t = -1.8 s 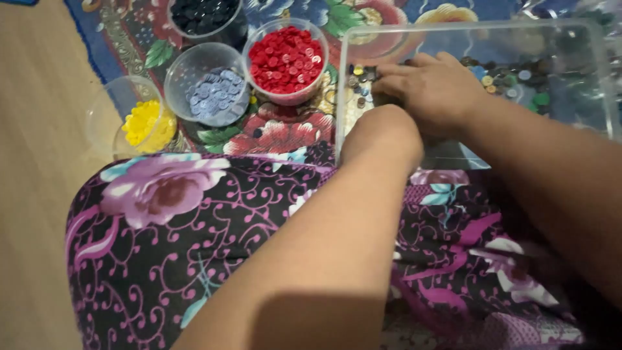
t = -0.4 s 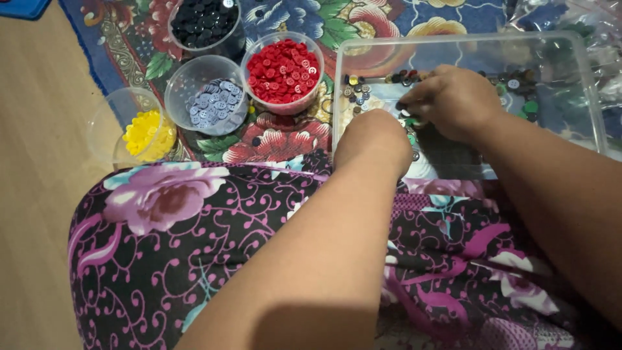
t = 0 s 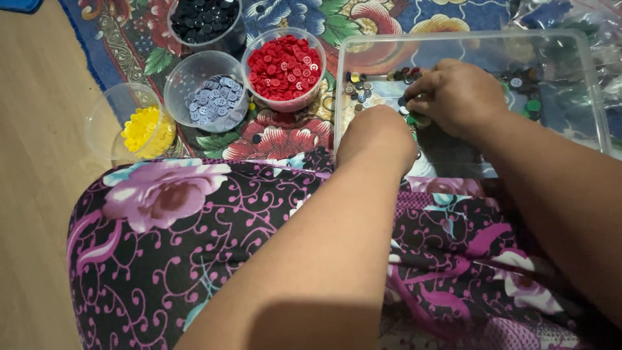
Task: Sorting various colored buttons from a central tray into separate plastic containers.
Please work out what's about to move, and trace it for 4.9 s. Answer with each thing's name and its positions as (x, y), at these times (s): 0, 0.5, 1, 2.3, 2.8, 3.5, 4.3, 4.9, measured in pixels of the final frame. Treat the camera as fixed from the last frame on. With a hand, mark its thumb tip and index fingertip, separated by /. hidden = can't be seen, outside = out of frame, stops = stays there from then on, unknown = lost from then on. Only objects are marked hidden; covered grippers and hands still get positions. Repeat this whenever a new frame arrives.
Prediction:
small clear plastic bag: hidden (406, 112) (402, 96) (414, 107) (417, 108) (414, 105) (417, 111) (413, 107)
left hand: (391, 144)/(389, 140) (392, 120)/(388, 119) (384, 116)/(388, 92) (397, 126)/(402, 114) (396, 116)/(402, 116) (397, 117)/(405, 109) (395, 119)/(399, 123) (398, 129)/(397, 123)
right hand: (415, 107)/(414, 94) (408, 108)/(411, 99) (420, 67)/(420, 81) (512, 104)/(510, 97) (459, 107)/(468, 106) (416, 95)/(420, 92) (441, 107)/(446, 80) (512, 88)/(520, 77)

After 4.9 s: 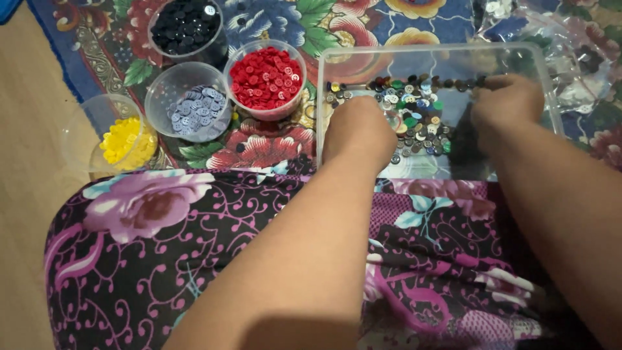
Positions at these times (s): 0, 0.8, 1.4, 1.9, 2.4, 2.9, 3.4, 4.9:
small clear plastic bag: (389, 115) (388, 117) (389, 115) (391, 116) (386, 118) (393, 121) (392, 121) (408, 123)
left hand: (375, 136)/(375, 130) (372, 133)/(372, 128) (370, 132)/(376, 125) (372, 135)/(374, 129) (373, 136)/(375, 129) (378, 136)/(377, 128) (377, 138)/(377, 130) (402, 139)/(398, 123)
right hand: (479, 95)/(486, 85) (456, 80)/(450, 87) (467, 86)/(470, 66) (461, 93)/(470, 87) (461, 91)/(457, 96) (446, 95)/(455, 88) (440, 92)/(449, 89) (473, 127)/(479, 122)

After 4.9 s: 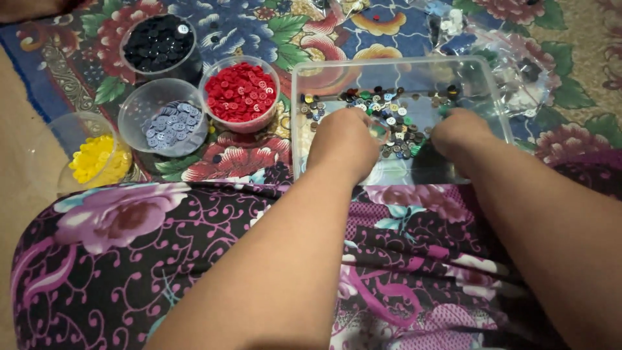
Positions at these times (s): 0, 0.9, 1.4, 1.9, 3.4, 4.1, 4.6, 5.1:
small clear plastic bag: (377, 130) (374, 130) (368, 131) (364, 127) (369, 124) (371, 126) (368, 128) (361, 124)
small dark button: hidden hidden hidden hidden (376, 112) (392, 111) hidden hidden
left hand: (373, 145)/(369, 131) (375, 139)/(364, 133) (371, 140)/(361, 137) (357, 139)/(356, 136) (369, 138)/(359, 123) (369, 138)/(361, 128) (363, 140)/(359, 130) (348, 137)/(348, 131)
right hand: (438, 133)/(443, 129) (429, 132)/(433, 128) (416, 121)/(425, 119) (361, 134)/(369, 139) (383, 109)/(383, 115) (402, 105)/(396, 94) (413, 145)/(416, 137) (397, 132)/(396, 119)

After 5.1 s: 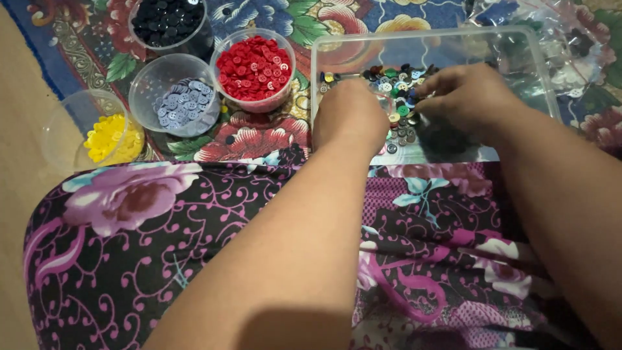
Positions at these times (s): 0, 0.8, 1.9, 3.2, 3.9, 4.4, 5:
small clear plastic bag: (384, 103) (384, 102) (380, 93) (377, 92) (372, 98) (377, 102) (372, 94)
right hand: (422, 112)/(421, 98) (444, 107)/(441, 96) (399, 96)/(388, 84) (387, 89)/(389, 88) (386, 83)/(378, 77) (367, 91)/(368, 82) (365, 90)/(362, 83)

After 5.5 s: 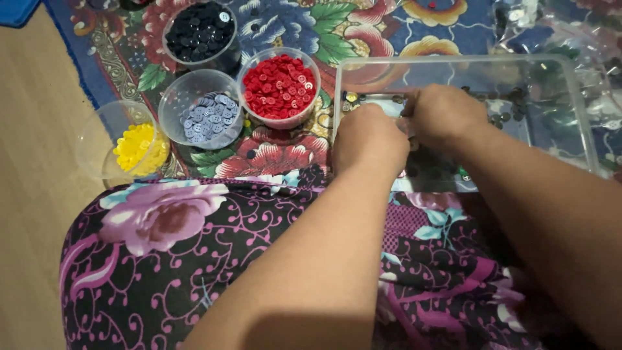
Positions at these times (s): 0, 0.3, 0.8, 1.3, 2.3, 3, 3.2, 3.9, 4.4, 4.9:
small clear plastic bag: (401, 123) (399, 123) (404, 113) (376, 117) (354, 85) hidden hidden hidden hidden hidden
left hand: (395, 129)/(384, 133) (389, 135)/(379, 132) (404, 151)/(403, 130) (357, 127)/(359, 126) (347, 89)/(339, 90) (352, 100)/(340, 103) (372, 111)/(357, 115) (377, 146)/(374, 142) (382, 140)/(376, 144) (378, 154)/(375, 150)
right hand: (413, 123)/(411, 123) (408, 127)/(411, 127) (404, 115)/(422, 131) (425, 197)/(441, 199) (371, 214)/(351, 216) (442, 175)/(424, 183) (427, 158)/(415, 155) (382, 119)/(368, 111) (417, 125)/(396, 103) (457, 138)/(454, 127)

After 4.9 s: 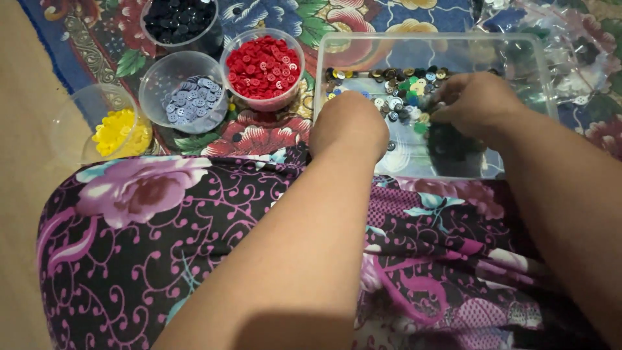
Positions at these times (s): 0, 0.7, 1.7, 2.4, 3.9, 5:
left hand: (363, 134)/(360, 130) (352, 126)/(358, 131) (373, 114)/(376, 108) (373, 114)/(363, 117) (375, 116)/(367, 120) (372, 115)/(366, 123)
right hand: (439, 119)/(436, 109) (430, 118)/(421, 99) (403, 89)/(400, 92) (401, 119)/(398, 115) (462, 107)/(460, 99) (440, 115)/(438, 110)

